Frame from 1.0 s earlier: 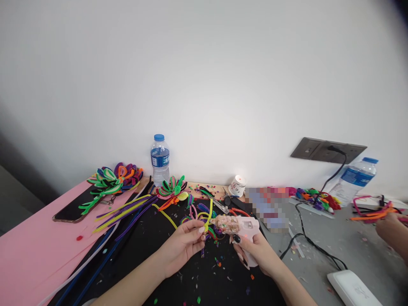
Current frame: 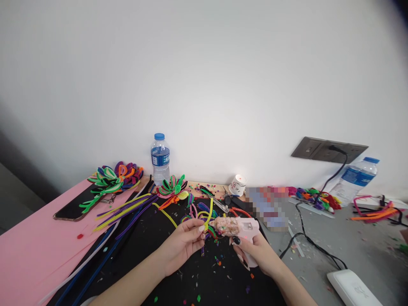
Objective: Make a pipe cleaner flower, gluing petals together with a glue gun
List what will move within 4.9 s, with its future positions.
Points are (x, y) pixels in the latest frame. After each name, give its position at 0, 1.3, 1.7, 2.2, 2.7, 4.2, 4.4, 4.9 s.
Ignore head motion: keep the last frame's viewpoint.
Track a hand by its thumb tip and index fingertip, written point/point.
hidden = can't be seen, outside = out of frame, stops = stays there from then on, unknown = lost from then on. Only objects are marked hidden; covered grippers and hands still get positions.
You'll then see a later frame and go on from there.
right hand: (231, 234)/(231, 237) (230, 236)/(232, 238) (229, 237)/(232, 242) (230, 234)/(231, 235) (230, 234)/(231, 237) (229, 236)/(234, 245) stops

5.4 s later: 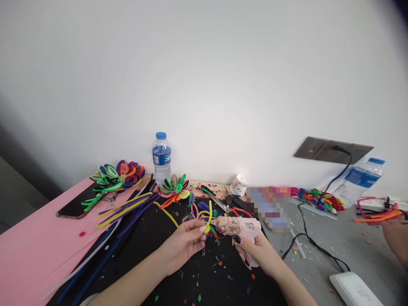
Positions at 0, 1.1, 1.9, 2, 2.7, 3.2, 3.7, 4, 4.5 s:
pink glue gun: (245, 228) (246, 225) (246, 223) (247, 223) (294, 215) (302, 226) stops
coiled yellow pipe cleaner: (208, 226) (208, 228) (209, 229) (210, 230) (210, 230) (212, 234) (209, 226) (205, 220) (200, 218)
left hand: (201, 226)/(199, 223) (202, 227)/(200, 224) (203, 229)/(201, 228) (204, 230)/(201, 228) (203, 229)/(201, 227) (204, 234)/(202, 232) (202, 227)/(200, 225) (197, 218)/(194, 216) (193, 215)/(191, 213)
right hand: (232, 233)/(235, 240) (233, 230)/(236, 241) (233, 226)/(233, 232) (235, 224)/(234, 229) (289, 216)/(294, 219) (258, 207)/(253, 207) (219, 209)/(219, 213) (216, 216)/(218, 223) (206, 225)/(207, 232)

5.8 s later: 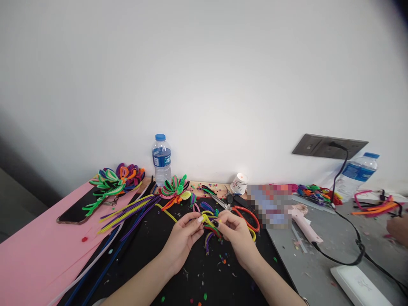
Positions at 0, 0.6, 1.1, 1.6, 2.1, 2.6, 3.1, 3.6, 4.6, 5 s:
coiled yellow pipe cleaner: (207, 220) (215, 229) (216, 232) (214, 229) (212, 226) (210, 225) (209, 225) (209, 223) (208, 226) (209, 227)
left hand: (198, 217)/(197, 214) (209, 230)/(208, 222) (211, 236)/(211, 227) (208, 231)/(207, 224) (206, 227)/(205, 220) (205, 225)/(204, 219) stops
right hand: (212, 220)/(216, 227) (221, 214)/(224, 220) (220, 216)/(223, 223) (219, 216)/(222, 223) (218, 218)/(222, 226) (215, 220)/(218, 228) (213, 222)/(218, 230) (216, 215)/(217, 217) (211, 223)/(216, 228) (210, 223)/(215, 229)

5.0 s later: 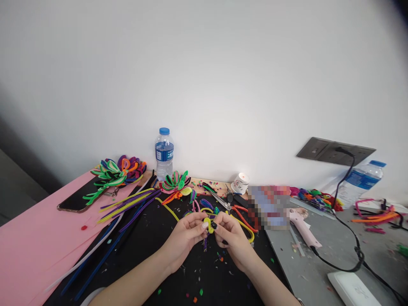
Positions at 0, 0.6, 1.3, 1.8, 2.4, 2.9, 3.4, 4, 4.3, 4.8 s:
coiled yellow pipe cleaner: (209, 224) (212, 223) (217, 232) (216, 233) (216, 233) (216, 235) (218, 228) (219, 220) (220, 221) (218, 225)
left hand: (203, 222)/(204, 215) (204, 221)/(206, 213) (209, 230)/(211, 225) (210, 231)/(211, 226) (210, 233)/(210, 227) (210, 235)/(211, 229) (211, 232)/(213, 217) (202, 216)/(206, 211) (204, 219)/(205, 213) (197, 211)/(200, 206)
right hand: (211, 220)/(215, 227) (215, 216)/(219, 222) (217, 220)/(220, 225) (216, 218)/(220, 225) (216, 215)/(221, 222) (215, 215)/(220, 222) (220, 210)/(223, 217) (226, 207)/(227, 212) (226, 207)/(228, 213) (224, 210)/(226, 215)

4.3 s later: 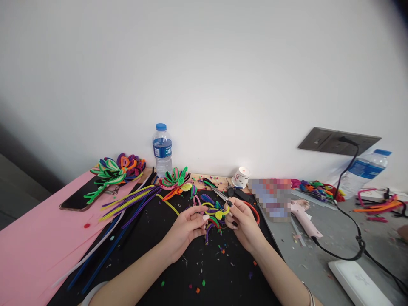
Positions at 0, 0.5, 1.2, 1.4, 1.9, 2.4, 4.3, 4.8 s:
pink glue gun: (303, 217) (303, 217) (303, 217) (303, 217) (303, 217) (303, 217) (312, 193) (251, 213)
coiled yellow pipe cleaner: (220, 215) (218, 219) (219, 220) (218, 220) (218, 220) (215, 222) (207, 207) (208, 208)
left hand: (204, 214)/(205, 208) (197, 206)/(200, 201) (201, 210)/(198, 200) (200, 208)/(198, 200) (208, 214)/(212, 209) (210, 220)/(213, 216) (201, 210)/(200, 204) (201, 211)/(200, 206)
right hand: (226, 201)/(228, 207) (224, 204)/(226, 209) (224, 205)/(226, 209) (225, 204)/(226, 210) (223, 204)/(224, 211) (219, 207)/(221, 213) (295, 196)/(296, 196) (240, 218)/(236, 219)

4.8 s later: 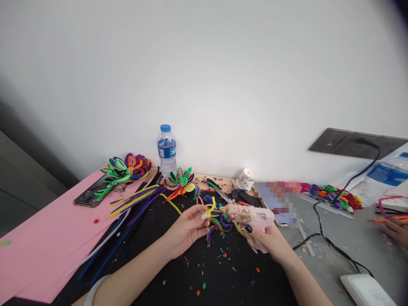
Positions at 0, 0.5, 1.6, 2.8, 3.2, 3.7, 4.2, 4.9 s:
right hand: (243, 223)/(240, 224) (239, 228)/(236, 230) (239, 225)/(235, 230) (236, 225)/(234, 227) (238, 224)/(234, 226) (237, 224)/(238, 232) (239, 223)/(240, 232) (236, 222)/(236, 229)

